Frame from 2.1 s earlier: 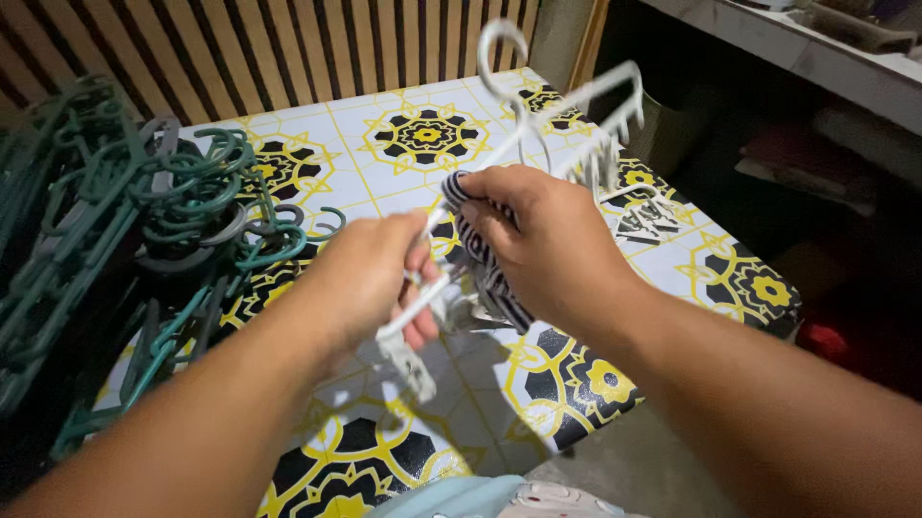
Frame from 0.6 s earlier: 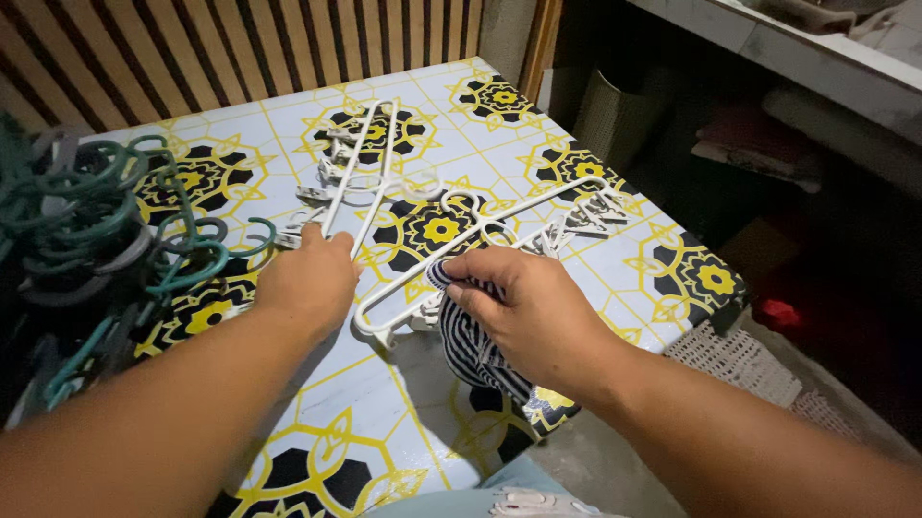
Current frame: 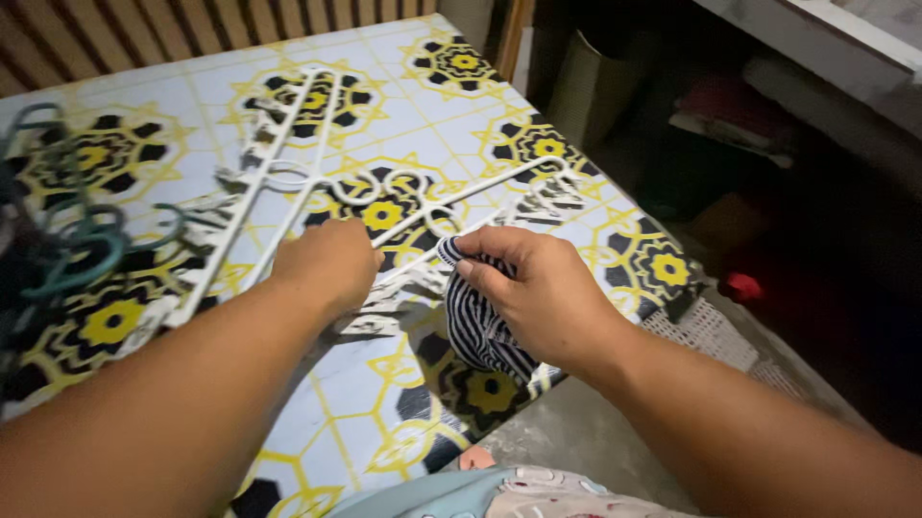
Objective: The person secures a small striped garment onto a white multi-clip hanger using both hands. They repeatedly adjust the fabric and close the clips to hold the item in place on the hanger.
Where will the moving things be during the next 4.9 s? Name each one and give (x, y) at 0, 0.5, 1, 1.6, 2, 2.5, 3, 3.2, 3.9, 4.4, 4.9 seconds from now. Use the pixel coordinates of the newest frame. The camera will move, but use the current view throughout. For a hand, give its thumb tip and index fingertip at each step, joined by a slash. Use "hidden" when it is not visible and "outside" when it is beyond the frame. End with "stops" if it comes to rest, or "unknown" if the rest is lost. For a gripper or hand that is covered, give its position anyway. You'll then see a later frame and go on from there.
white multi-clip hanger: (444, 233) (518, 240) (473, 233) (420, 246) (348, 284) (325, 311) (270, 348) (271, 355) (305, 354) (266, 356) (241, 355)
black-and-white striped cloth: (480, 317) (493, 280) (464, 255) (462, 271) (485, 277) (439, 289) (412, 314) (472, 294) (396, 252) (419, 238) (474, 290)
left hand: (375, 262)/(351, 260) (431, 277)/(443, 279) (392, 266)/(403, 270) (372, 282)/(380, 291) (346, 293)/(351, 315) (338, 317)/(344, 327) (329, 301)/(336, 315) (331, 311)/(336, 331) (355, 318)/(363, 327) (323, 306)/(339, 308) (307, 305)/(324, 316)
right hand: (468, 272)/(464, 257) (487, 245)/(470, 217) (444, 222)/(422, 194) (457, 221)/(439, 194) (463, 217)/(454, 192) (426, 239)/(427, 216) (397, 242)/(384, 216) (443, 226)/(432, 208) (349, 195)/(360, 122) (392, 142)/(389, 146) (448, 221)/(430, 195)

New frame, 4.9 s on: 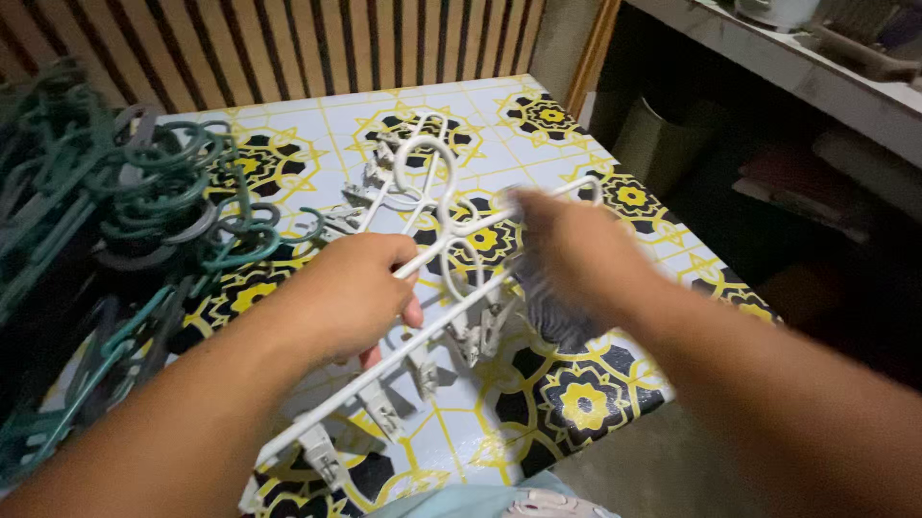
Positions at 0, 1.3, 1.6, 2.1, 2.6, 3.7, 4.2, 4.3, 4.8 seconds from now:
white multi-clip hanger: (461, 281) (444, 247) (443, 246) (450, 243) (435, 219) (508, 166) (520, 178) (521, 186) (519, 170)
black-and-white striped cloth: (550, 291) (566, 281) (562, 282) (566, 281) (506, 330) (496, 327) (525, 338) (539, 317) (538, 303)
left hand: (414, 283)/(425, 295) (389, 260)/(397, 272) (396, 243)/(400, 264) (398, 265)/(406, 273) (394, 240)/(402, 250) (421, 272)/(431, 252) (416, 268)/(427, 258) (416, 274)/(425, 264) (409, 257)/(420, 254)
right hand: (536, 225)/(516, 202) (544, 221)/(526, 212) (549, 224)/(525, 196) (554, 226)/(528, 191) (516, 233)/(493, 262) (470, 254)/(454, 239) (483, 262)/(452, 228) (505, 247)/(476, 219) (504, 245)/(467, 212)

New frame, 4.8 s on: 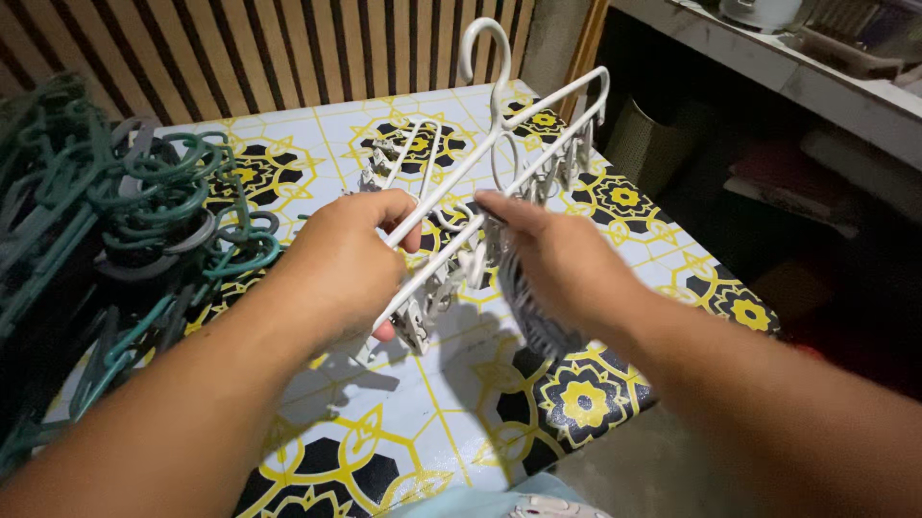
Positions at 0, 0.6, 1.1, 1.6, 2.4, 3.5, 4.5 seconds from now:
white multi-clip hanger: (507, 173) (488, 167) (471, 131) (460, 130) (434, 146) (405, 108) (486, 107)
black-and-white striped cloth: (530, 302) (469, 390) (476, 325) (485, 275) (470, 290) (472, 329) (514, 317)
left hand: (402, 260)/(412, 257) (394, 260)/(406, 252) (398, 242)/(409, 227) (411, 248)/(415, 224) (390, 257)/(403, 206) (370, 232)/(373, 182) (416, 258)/(433, 232)
right hand: (495, 246)/(457, 215) (440, 300)/(387, 263) (481, 243)/(467, 249) (460, 260)/(479, 235) (448, 287)/(454, 251) (458, 322)/(462, 299) (487, 238)/(468, 240)

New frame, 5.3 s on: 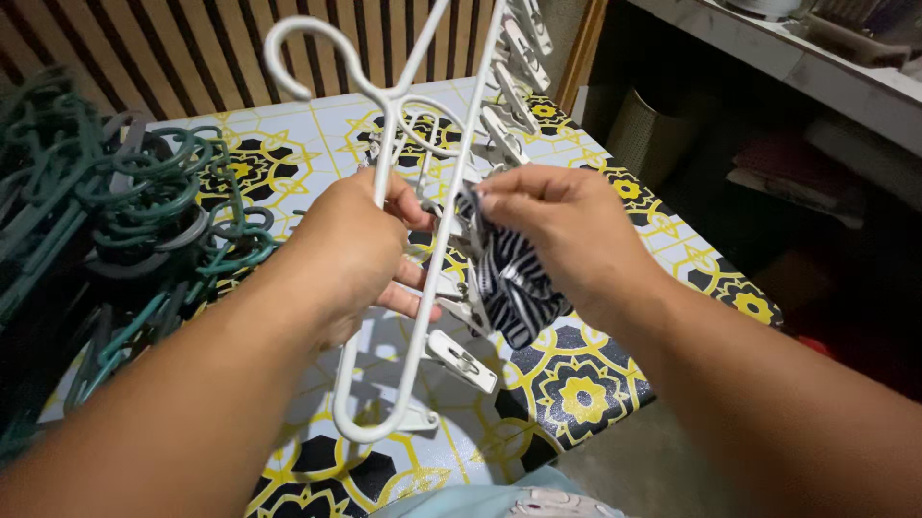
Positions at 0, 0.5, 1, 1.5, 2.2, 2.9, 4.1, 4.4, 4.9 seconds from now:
white multi-clip hanger: (444, 140) (424, 146) (432, 151) (443, 165) (464, 187) (460, 205) (495, 176) (501, 190) (485, 202)
black-and-white striped cloth: (513, 276) (490, 277) (494, 282) (502, 322) (470, 312) (485, 318) (563, 274) (554, 291) (550, 263)
left hand: (405, 218)/(419, 213) (408, 205)/(413, 207) (401, 212)/(417, 213) (399, 228)/(423, 228) (406, 247)/(408, 242) (455, 191)/(464, 199) (499, 143)/(501, 169) (515, 169)/(506, 194) (494, 187)/(492, 204)
right hand: (489, 194)/(475, 197) (456, 241)/(457, 222) (457, 241)/(459, 233) (466, 242)/(469, 248) (467, 210)/(444, 232) (484, 228)/(465, 241) (519, 216)/(524, 223) (517, 237)/(522, 242) (513, 204)/(521, 208)

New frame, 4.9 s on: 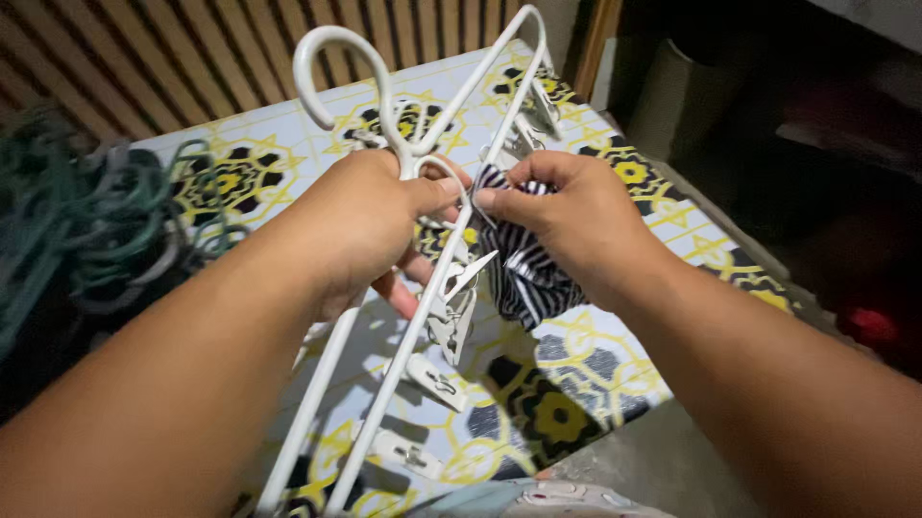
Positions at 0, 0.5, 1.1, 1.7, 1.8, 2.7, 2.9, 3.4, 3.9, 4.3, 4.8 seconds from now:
white multi-clip hanger: (451, 199) (391, 209) (383, 200) (410, 197) (429, 216) (426, 206) (437, 204) (445, 207) (440, 212) (447, 231) (435, 229)
black-and-white striped cloth: (530, 259) (487, 275) (458, 299) (523, 227) (533, 218) (537, 196) (518, 229) (535, 221) (553, 220) (568, 235) (557, 229)
left hand: (457, 183)/(462, 199) (398, 185)/(417, 213) (384, 175)/(410, 191) (411, 183)/(430, 196) (434, 203)/(448, 214) (431, 208)/(446, 220) (438, 201)/(447, 215) (446, 203)/(459, 217) (439, 212)/(463, 220) (442, 233)/(452, 241) (434, 227)/(457, 228)
right hand: (486, 196)/(495, 200) (461, 211)/(469, 212) (419, 269)/(419, 245) (543, 162)/(532, 166) (530, 158)/(521, 164) (529, 144)/(532, 143) (497, 171)/(495, 158) (516, 171)/(508, 158) (543, 143)/(533, 152) (534, 186)/(534, 187) (533, 169)/(532, 175)

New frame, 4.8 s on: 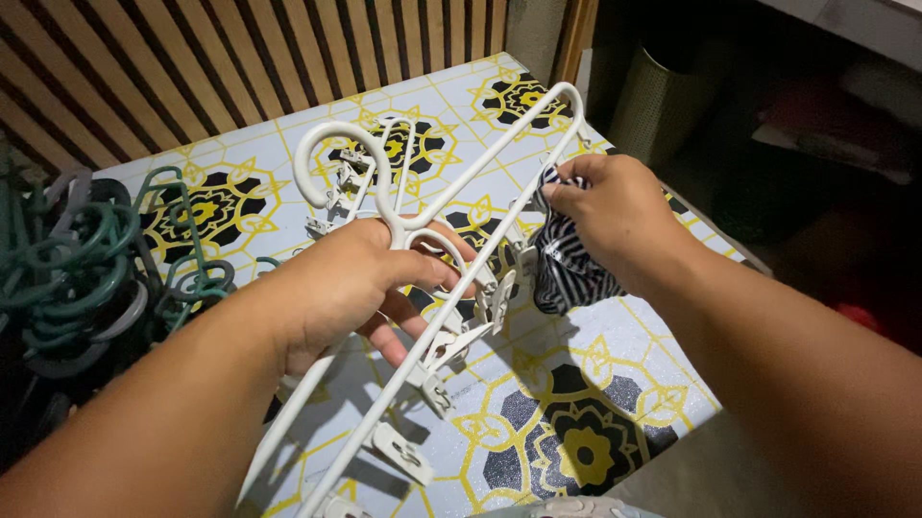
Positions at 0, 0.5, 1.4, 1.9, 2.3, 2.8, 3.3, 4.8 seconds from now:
white multi-clip hanger: (447, 269) (442, 271) (451, 215) (494, 163) (518, 120) (477, 186) (474, 198) (472, 149)
black-and-white striped cloth: (573, 256) (596, 227) (550, 269) (549, 309) (617, 245) (671, 178) (573, 231) (517, 249)
left hand: (446, 268)/(469, 265) (442, 268)/(462, 270) (453, 223)/(480, 208) (500, 125)/(510, 133) (444, 119)/outside (421, 156)/(363, 155) (431, 215)/(412, 267) (443, 187)/(439, 245)
right hand: (546, 194)/(545, 200) (586, 158)/(579, 156) (510, 195)/(503, 214) (484, 264)/(505, 237) (584, 224)/(575, 209) (661, 188)/(663, 141) (571, 172)/(571, 173) (488, 213)/(496, 195)

